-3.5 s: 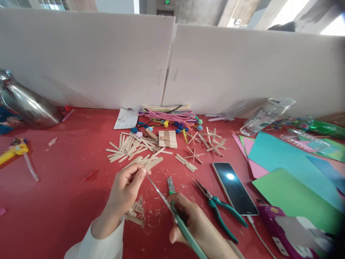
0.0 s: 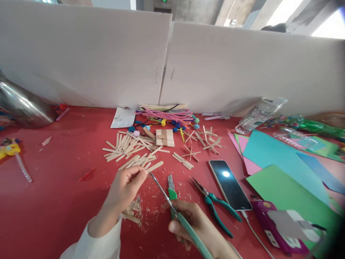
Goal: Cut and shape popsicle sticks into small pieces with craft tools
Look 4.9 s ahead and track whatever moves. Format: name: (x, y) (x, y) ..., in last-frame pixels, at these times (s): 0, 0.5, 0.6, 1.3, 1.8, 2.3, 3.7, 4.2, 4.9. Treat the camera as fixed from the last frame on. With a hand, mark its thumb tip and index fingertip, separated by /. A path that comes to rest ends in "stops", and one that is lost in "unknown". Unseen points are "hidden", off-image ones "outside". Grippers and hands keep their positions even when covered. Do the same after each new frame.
right hand: (167, 228)/(165, 219) (169, 228)/(165, 219) (169, 226)/(166, 219) (169, 228)/(170, 224) (167, 226)/(170, 220) (171, 229)/(166, 221) (172, 229)/(169, 221) (172, 228)/(168, 221) (166, 229)/(170, 225)

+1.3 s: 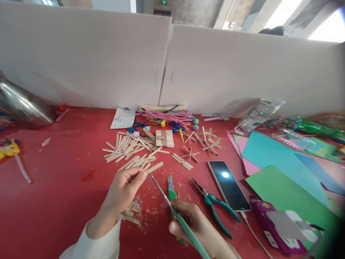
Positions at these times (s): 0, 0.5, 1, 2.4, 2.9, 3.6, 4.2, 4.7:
wide wooden popsicle stick: (151, 169) (151, 168) (152, 169) (151, 169) (152, 169) (151, 170) (157, 167) (158, 160)
green utility knife: (172, 196) (172, 196) (172, 196) (172, 196) (172, 196) (178, 201) (178, 204) (177, 210)
left hand: (146, 171)/(140, 185) (146, 170)/(140, 184) (146, 171)/(139, 185) (147, 172)/(140, 185) (146, 172)/(141, 185) (146, 173)/(141, 187) (156, 178)/(155, 171) (187, 226)/(175, 188)
right hand: (168, 228)/(170, 225) (167, 227)/(169, 221) (171, 230)/(166, 222) (171, 229)/(168, 222) (171, 229)/(167, 222) (166, 229)/(169, 226) (160, 223)/(165, 217) (164, 204)/(160, 195)

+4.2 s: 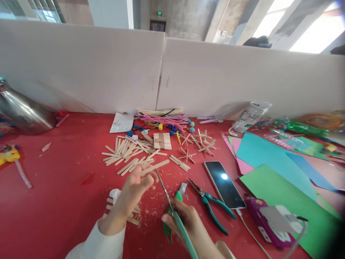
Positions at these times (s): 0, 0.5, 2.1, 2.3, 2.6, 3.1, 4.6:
green-handled scissors: (175, 214) (170, 210) (173, 213) (172, 213) (173, 213) hidden (191, 209)
wide wooden popsicle stick: (155, 167) (156, 162) (162, 171) (162, 170) (161, 170) hidden (151, 166)
green utility knife: (176, 202) (175, 208) (182, 208) stops
left hand: (155, 176)/(153, 171) (184, 221)/(173, 188) (178, 212)/(181, 204) (180, 212)/(181, 205) (181, 211)/(181, 205) unknown
right hand: (159, 220)/(164, 216) (163, 204)/(159, 195) unknown

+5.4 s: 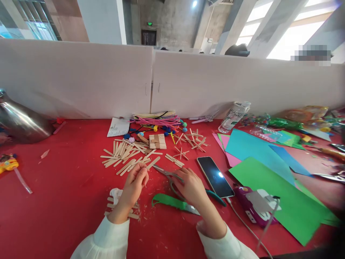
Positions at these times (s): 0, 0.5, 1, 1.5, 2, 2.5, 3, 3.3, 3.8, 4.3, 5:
teal-handled needle-nose pliers: (209, 194) (209, 194) (200, 193) (212, 205) (161, 191) (163, 192) (159, 192) (161, 192) stops
wide wooden popsicle stick: (151, 164) (145, 158) (146, 158) (153, 164) (145, 158) (154, 164) (146, 159) (145, 163) (149, 164) stops
green utility knife: (175, 204) (160, 195) (153, 187) stops
left hand: (148, 167)/(145, 174) (143, 164)/(141, 169) (144, 164)/(143, 172) (149, 167)/(146, 173) (143, 164)/(143, 171) (149, 166)/(149, 174) (139, 164)/(140, 170) (139, 166)/(140, 173) (141, 168)/(141, 176) (141, 168)/(141, 176) (148, 169)/(145, 172)
right hand: (173, 180)/(171, 178) (154, 198)/(153, 190) (199, 200)/(200, 188) (206, 203)/(205, 197) (162, 198)/(159, 194) (162, 201)/(157, 192) (164, 210)/(154, 190) (167, 209)/(155, 194) (167, 214)/(155, 199) (167, 215)/(156, 203) (167, 213)/(155, 198)

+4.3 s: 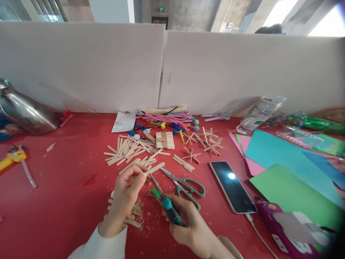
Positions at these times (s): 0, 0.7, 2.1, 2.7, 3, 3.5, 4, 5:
left hand: (144, 173)/(144, 182) (152, 176)/(149, 178) (149, 177)/(149, 185) stops
right hand: (173, 231)/(161, 214) (173, 229)/(159, 207) (175, 222)/(173, 214) (173, 224)/(170, 213) (172, 226)/(164, 212) (173, 225)/(169, 213) (174, 225)/(171, 215) (175, 225)/(168, 212)

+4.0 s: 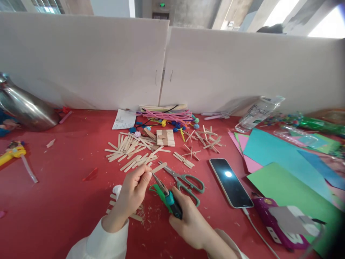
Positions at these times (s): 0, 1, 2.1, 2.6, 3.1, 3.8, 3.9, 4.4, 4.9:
teal-handled needle-nose pliers: (170, 199) (169, 197) (170, 197) (171, 198) (170, 197) (170, 200) (170, 199) (171, 194) (176, 186)
wide wooden popsicle stick: (157, 169) (155, 167) (155, 167) (156, 168) (157, 168) (157, 170) (156, 169) (157, 168) (168, 159)
left hand: (150, 172)/(148, 182) (150, 170)/(147, 180) (150, 170)/(147, 179) (151, 172)/(147, 182) (150, 172)/(148, 181) (149, 171)/(149, 182) (149, 171)/(148, 181) (150, 170)/(149, 182) (160, 162)/(160, 168)
right hand: (175, 218)/(172, 208) (176, 218)/(169, 206) (176, 218)/(170, 206) (177, 218)/(172, 207) (173, 216)/(171, 207) (176, 220)/(172, 209) (176, 220)/(170, 208) (175, 210)/(170, 201) (175, 196)/(175, 192)

